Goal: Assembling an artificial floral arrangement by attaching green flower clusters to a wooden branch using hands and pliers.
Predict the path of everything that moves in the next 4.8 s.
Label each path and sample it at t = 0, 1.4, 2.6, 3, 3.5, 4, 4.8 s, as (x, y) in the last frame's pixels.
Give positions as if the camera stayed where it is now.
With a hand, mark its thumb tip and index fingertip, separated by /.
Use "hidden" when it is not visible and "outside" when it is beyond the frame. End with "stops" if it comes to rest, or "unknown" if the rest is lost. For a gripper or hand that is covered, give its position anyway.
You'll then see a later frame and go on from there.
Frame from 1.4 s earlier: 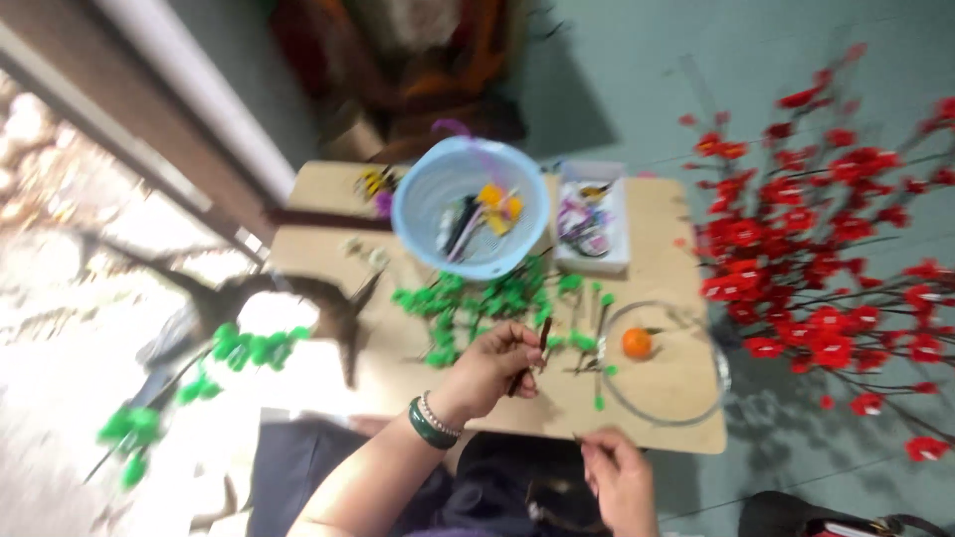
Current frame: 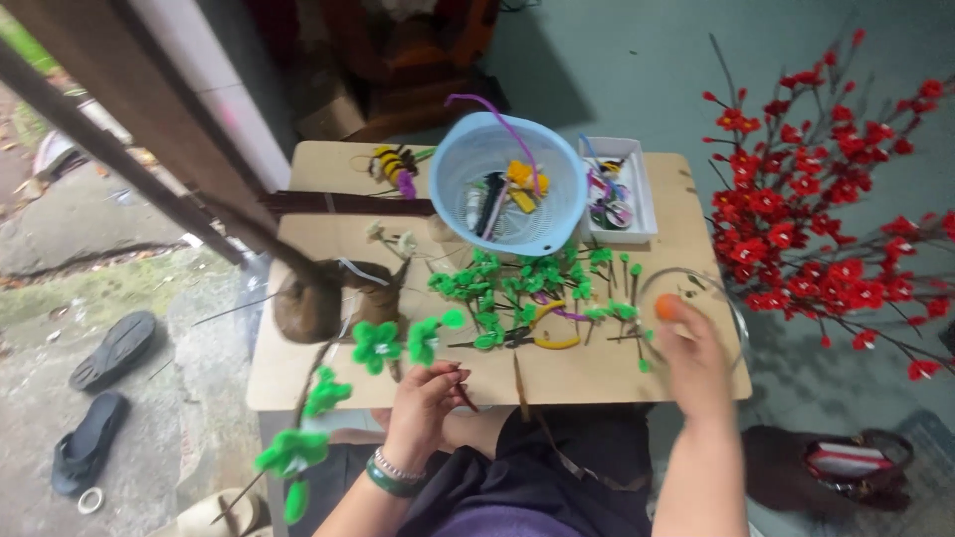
yellow-handled pliers: (543, 328) (543, 328) (543, 328) (535, 318) (574, 306) (514, 400) (514, 400)
brown pipe-cleaner stem: (464, 394) (547, 406) (483, 410) (468, 408) (476, 376) (494, 364) (499, 364)
left hand: (456, 375)/(451, 369) (530, 406)/(532, 402) (465, 407)/(474, 411) (452, 393)/(455, 407) (468, 360)/(472, 368) (483, 358)/(489, 365) (492, 358)/(494, 369)
right hand: (661, 332)/(667, 307) (732, 533)/(750, 533) (496, 423)/(496, 426) (537, 346)/(540, 339) (586, 306)/(566, 301) (511, 375)/(510, 414) (513, 371)/(526, 409)

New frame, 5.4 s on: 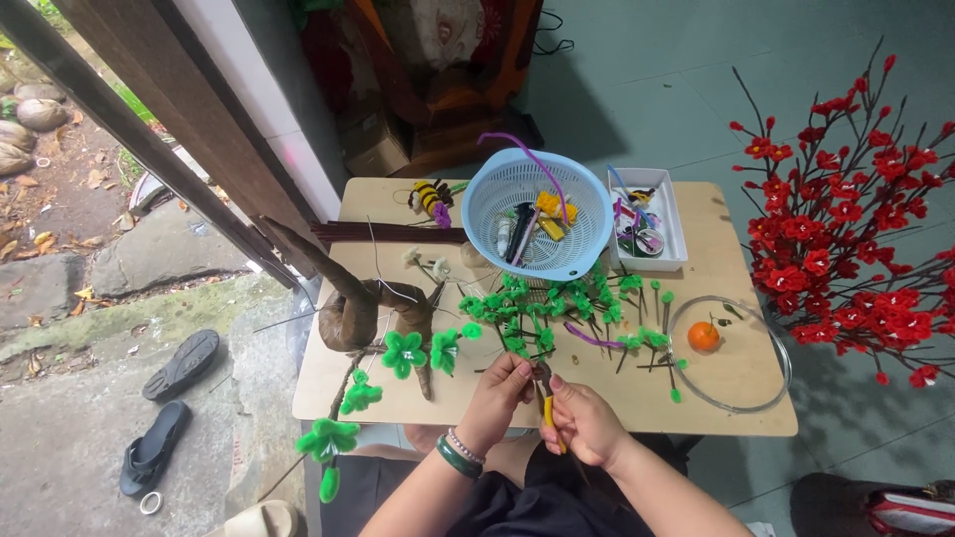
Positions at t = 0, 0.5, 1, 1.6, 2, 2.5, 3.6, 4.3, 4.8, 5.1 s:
yellow-handled pliers: (548, 401) (594, 372) (587, 362) stops
brown pipe-cleaner stem: (531, 373) (502, 350) (496, 364) (498, 385) (496, 408) (514, 415) (524, 432) (543, 409) (549, 414) (563, 433)
brown floral tape strip: (576, 465) (576, 465) (576, 465) (529, 394) (508, 399) (500, 407) (527, 403) (560, 376) (580, 412) (615, 423)
left hand: (528, 364)/(529, 376) (512, 346)/(508, 360) (506, 374)/(503, 355) (500, 386)/(502, 383) (497, 406)/(499, 396) (517, 420)/(507, 418) (531, 439)/(532, 443) (542, 424)/(553, 421) (556, 415)/(554, 418) (567, 436)/(569, 443)
right hand: (554, 375)/(553, 409) (582, 372)/(592, 409) (576, 387)/(599, 373) (539, 407)/(553, 404) (548, 405)/(550, 405) (529, 405)/(529, 407) (540, 438)/(524, 421) (550, 402)/(555, 412) (558, 410)/(557, 407) (568, 429)/(563, 429)

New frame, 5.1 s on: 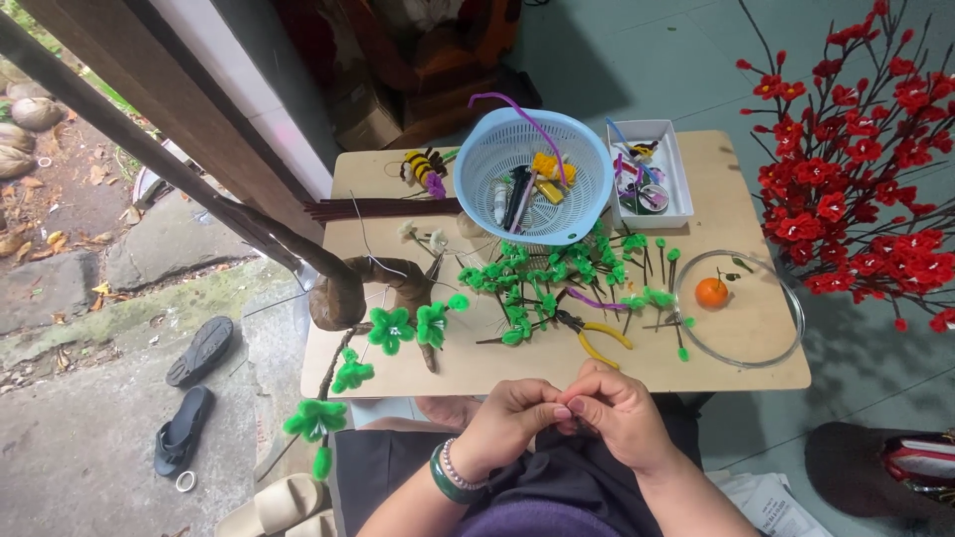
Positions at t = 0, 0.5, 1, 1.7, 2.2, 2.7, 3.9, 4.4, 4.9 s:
brown pipe-cleaner stem: (564, 404) (567, 383) (563, 394) (567, 384) (551, 379) (549, 380) (557, 409) (546, 400) (556, 405)
brown floral tape strip: (569, 419) (579, 410) (535, 431) (576, 385) (570, 419) (533, 425) (567, 419) stops
left hand: (568, 407)/(570, 414) (559, 392)/(564, 392) (557, 396)/(561, 399) (557, 396)/(561, 396) (548, 385)/(546, 375) (543, 379)/(546, 381) (557, 415)/(556, 410) (541, 409)/(542, 408) (558, 415)/(554, 409)
right hand: (568, 401)/(563, 401) (559, 393)/(557, 364) (562, 401)/(552, 377) (555, 393)/(567, 379) (557, 400)/(562, 389) (562, 390)/(561, 391) (563, 408)/(569, 410) (560, 400)/(556, 393) (569, 397)/(583, 413)

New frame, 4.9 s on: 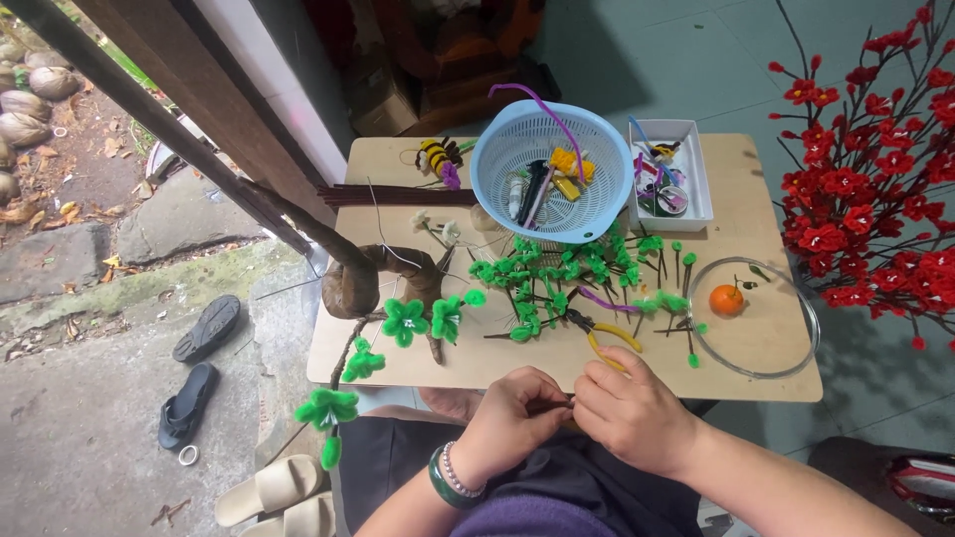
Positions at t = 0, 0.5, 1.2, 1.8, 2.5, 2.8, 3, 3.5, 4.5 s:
brown pipe-cleaner stem: (566, 404) (567, 406) (553, 411) (562, 410) (551, 405) (552, 399) (550, 397) (549, 401) (543, 409)
brown floral tape strip: (570, 424) (574, 412) (562, 407) (570, 415) (559, 410) (563, 399) (557, 401) (558, 403) (552, 411)
left hand: (566, 414)/(563, 408) (566, 416)/(564, 408) (550, 420)/(552, 411) (561, 415)/(560, 410) (555, 413)/(560, 403) (554, 407)/(554, 403) (555, 408)/(555, 404) (553, 410)/(552, 407) (545, 425)/(546, 409)
right hand: (581, 398)/(593, 414) (574, 405)/(588, 423) (572, 407)/(581, 428) (569, 396)/(580, 427) (564, 404)/(576, 415) (565, 411)/(566, 396) (566, 390)/(578, 413) (563, 414)/(566, 408) (556, 411)/(572, 421)

